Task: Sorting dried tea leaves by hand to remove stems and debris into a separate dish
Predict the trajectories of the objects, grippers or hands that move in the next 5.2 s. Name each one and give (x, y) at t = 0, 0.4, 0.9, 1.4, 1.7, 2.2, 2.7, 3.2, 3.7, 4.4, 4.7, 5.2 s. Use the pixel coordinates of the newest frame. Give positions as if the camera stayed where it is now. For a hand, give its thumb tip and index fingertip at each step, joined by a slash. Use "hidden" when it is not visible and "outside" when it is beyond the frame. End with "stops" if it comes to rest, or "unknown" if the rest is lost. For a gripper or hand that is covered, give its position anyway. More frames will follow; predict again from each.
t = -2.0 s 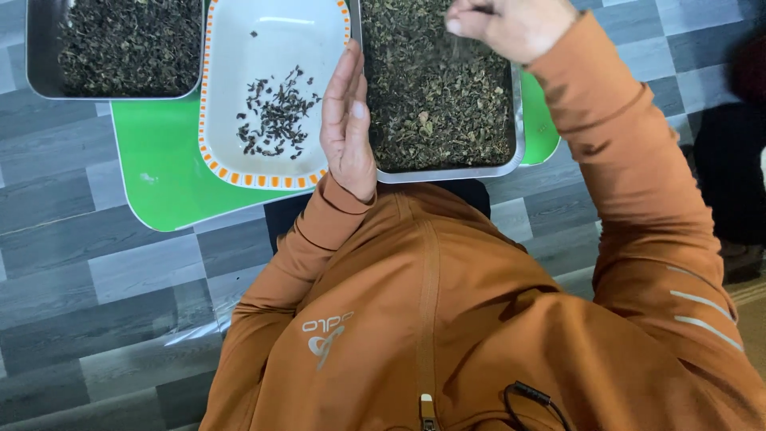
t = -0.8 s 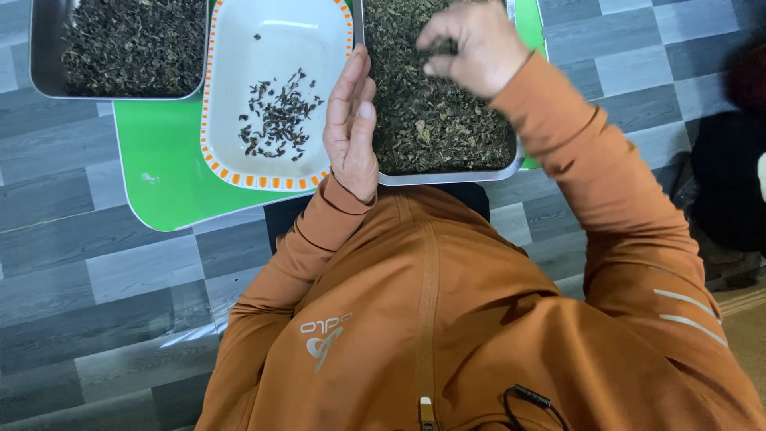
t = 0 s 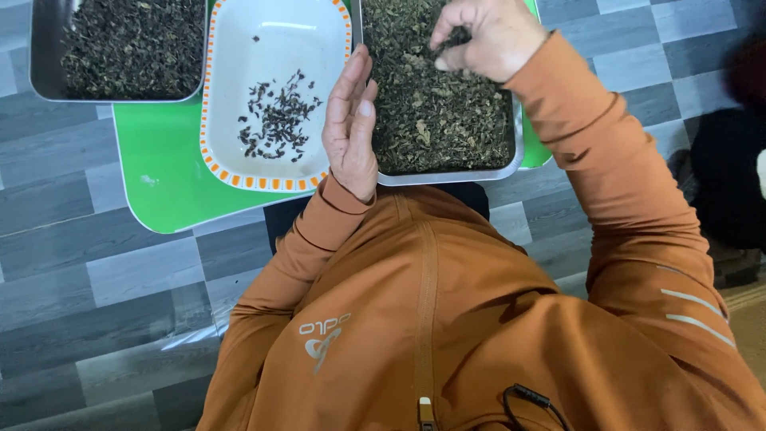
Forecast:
small handful of dried tea leaves: hidden hidden hidden hidden hidden (445, 63) (412, 107) (427, 102) (421, 100) (419, 103) (431, 103) (426, 102)
left hand: (367, 105)/(356, 61) (368, 104)/(359, 60) (368, 104)/(362, 62) (372, 108)/(367, 66) (372, 97)/(368, 59) (404, 55)/(449, 48) (390, 59)/(446, 41) (408, 58)/(458, 39) (405, 61)/(453, 49) (413, 66)/(440, 55) (407, 58)/(459, 37) (405, 57)/(456, 35)
right hand: (433, 71)/(429, 52) (457, 145)/(433, 56) (430, 75)/(425, 51) (423, 101)/(415, 79) (452, 64)/(454, 55) (423, 92)/(417, 78) (433, 115)/(420, 91) (471, 90)/(455, 85) (425, 123)/(436, 107) (433, 99)/(438, 95) (457, 81)/(451, 71) (454, 115)/(442, 112)

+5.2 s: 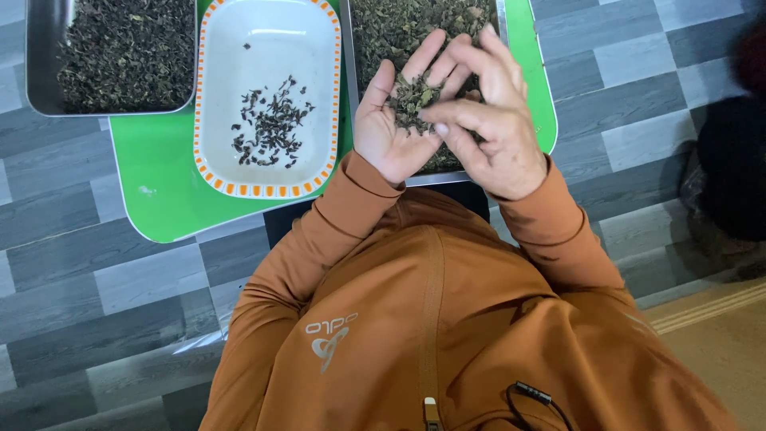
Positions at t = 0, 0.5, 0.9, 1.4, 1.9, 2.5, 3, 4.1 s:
left hand: (389, 60)/(441, 36) (390, 60)/(438, 35) (392, 62)/(439, 35) (395, 64)/(437, 41) (397, 64)/(443, 47) (398, 65)/(443, 44) (400, 66)/(447, 45) (397, 67)/(412, 72)
right hand: (439, 117)/(427, 114) (439, 104)/(426, 100) (440, 94)/(436, 90) (445, 98)/(432, 93) (441, 92)/(440, 92) (449, 89)/(442, 89) (467, 66)/(462, 66) (339, 41)/(336, 49)

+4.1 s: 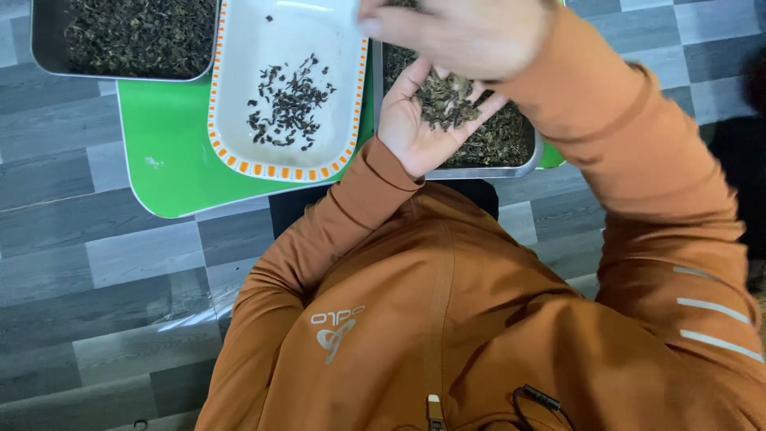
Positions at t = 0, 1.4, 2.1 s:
left hand: (430, 57)/(446, 64) (429, 51)/(471, 24) (429, 52)/(467, 27)
right hand: (384, 24)/(378, 32) (446, 116)/(456, 112) (439, 123)/(446, 102)

